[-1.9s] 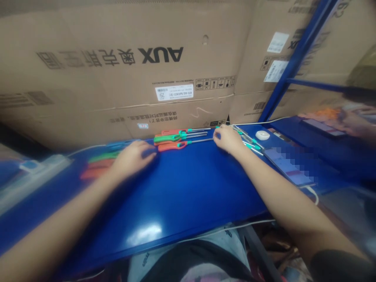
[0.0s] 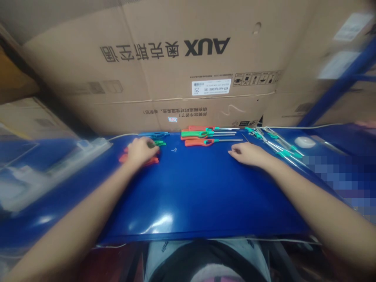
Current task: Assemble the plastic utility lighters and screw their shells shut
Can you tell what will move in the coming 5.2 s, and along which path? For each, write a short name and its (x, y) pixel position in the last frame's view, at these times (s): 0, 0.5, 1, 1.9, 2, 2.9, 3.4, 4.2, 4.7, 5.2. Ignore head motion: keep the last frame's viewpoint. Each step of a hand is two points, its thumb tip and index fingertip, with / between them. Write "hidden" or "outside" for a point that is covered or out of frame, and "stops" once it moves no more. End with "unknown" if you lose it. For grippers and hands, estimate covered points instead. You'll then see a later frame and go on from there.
green plastic lighter shell half: (152, 144) (151, 140) (189, 154) (206, 167) (205, 166) (212, 181) (209, 179) (200, 176) (193, 181) (188, 184)
green plastic lighter shell half: (153, 142) (153, 137) (190, 152) (206, 164) (205, 163) (205, 166) (204, 165) (200, 164) (196, 164) (192, 160)
metal nozzle tube with teal collar and wires: hidden hidden hidden hidden hidden hidden hidden hidden (275, 135) (259, 126)
left hand: (157, 147)/(154, 147) (154, 143)/(154, 143) (188, 160)/(188, 159) (197, 173)/(201, 160) (197, 171)/(201, 159) (200, 172)/(199, 164) (196, 178)/(205, 171) (182, 178)/(195, 174) (171, 177)/(186, 174) (172, 176)/(185, 171)
right hand: (230, 153)/(238, 157) (230, 153)/(238, 157) (216, 163)/(209, 153) (219, 177)/(226, 170) (217, 170)/(226, 167) (220, 179)/(233, 176) (215, 172)/(215, 169) (270, 148)/(274, 144) (273, 140)/(275, 138) (252, 125)/(257, 126)

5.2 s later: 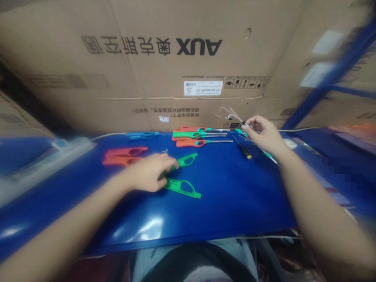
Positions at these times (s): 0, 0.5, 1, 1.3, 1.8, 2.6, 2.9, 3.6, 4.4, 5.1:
green plastic lighter shell half: (179, 186) (186, 184) (182, 182) (187, 180) (187, 180) (187, 180) (187, 180) (187, 180) (189, 181) (184, 181)
metal nozzle tube with teal collar and wires: (248, 128) (208, 159) (202, 165) (199, 173) (199, 171) (199, 172) (201, 172) (202, 172) (199, 177) (205, 174)
left hand: (162, 178)/(176, 172) (190, 191)/(189, 183) (185, 167)/(181, 156) (192, 177)/(193, 170) (191, 176)/(193, 171) (189, 177)/(195, 174) (191, 178)/(196, 173) (191, 178)/(195, 174) (192, 181)/(195, 178) (193, 184)/(196, 174)
right hand: (242, 127)/(246, 128) (204, 162)/(204, 163) (203, 168)/(197, 166) (201, 174)/(194, 171) (200, 174)/(199, 174) (202, 172)/(199, 173) (202, 175)/(201, 174) (202, 175)/(199, 172) (201, 178)/(197, 177) (200, 177)/(211, 177)

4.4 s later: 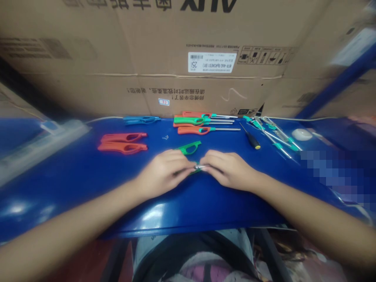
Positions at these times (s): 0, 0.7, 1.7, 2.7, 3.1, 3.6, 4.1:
green plastic lighter shell half: (191, 172) (185, 171) (180, 174) (182, 173) (183, 173) (185, 172) (188, 172)
metal nozzle tube with teal collar and wires: (202, 168) (209, 164) (213, 165) (210, 163) (212, 164) (213, 164) (215, 169)
left hand: (194, 172)/(198, 169) (195, 175)/(199, 164) (185, 166)/(188, 163) (180, 168)/(182, 168) (180, 168)/(183, 168) (182, 168)/(187, 168) (185, 168)/(190, 168)
right hand: (204, 169)/(200, 167) (203, 168)/(216, 168) (208, 171)/(215, 170) (206, 165)/(209, 165) (210, 165)/(210, 166) (212, 166)/(213, 168) (215, 168)/(219, 173)

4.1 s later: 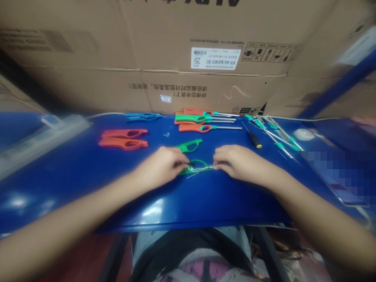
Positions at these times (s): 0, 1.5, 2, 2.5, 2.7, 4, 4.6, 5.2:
right hand: (216, 166)/(220, 170) (222, 163)/(225, 169) (219, 165)/(222, 170) (215, 167)/(220, 169) (216, 168)/(221, 170) (214, 170)/(217, 170) (206, 175)/(200, 173) (204, 177)/(202, 177)

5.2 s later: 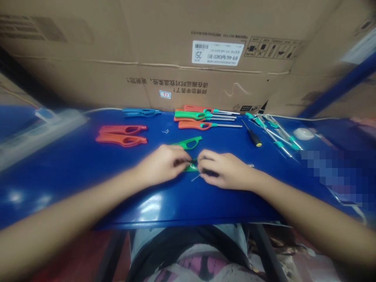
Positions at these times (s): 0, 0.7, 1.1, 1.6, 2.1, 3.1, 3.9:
left hand: (188, 163)/(192, 164) (189, 161)/(194, 163) (186, 163)/(191, 166) (185, 167)/(191, 163) (190, 171)/(197, 168) (190, 169)/(200, 170) (190, 169)/(199, 171)
right hand: (203, 175)/(201, 174) (203, 168)/(202, 169) (203, 168)/(204, 169) (204, 166)/(204, 168) (206, 168)/(204, 169) (207, 167)/(200, 168) (207, 165)/(204, 167)

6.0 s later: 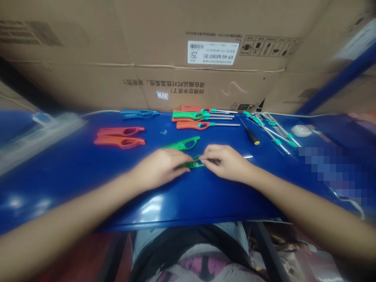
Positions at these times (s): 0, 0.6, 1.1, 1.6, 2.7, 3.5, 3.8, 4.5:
green plastic lighter shell half: (188, 165) (194, 164) (195, 163) (195, 164) (197, 162) stops
metal nozzle tube with teal collar and wires: (226, 160) (224, 161) hidden hidden (235, 161) stops
metal nozzle tube with teal collar and wires: hidden hidden hidden hidden (266, 121) (265, 121) (271, 114) (267, 113)
right hand: (204, 162)/(198, 163) (205, 161)/(200, 162) (208, 163)/(206, 165) (207, 166)/(203, 166) (265, 127)/(259, 126) (261, 126)/(259, 126) (269, 115)/(266, 117) (265, 112)/(266, 114)

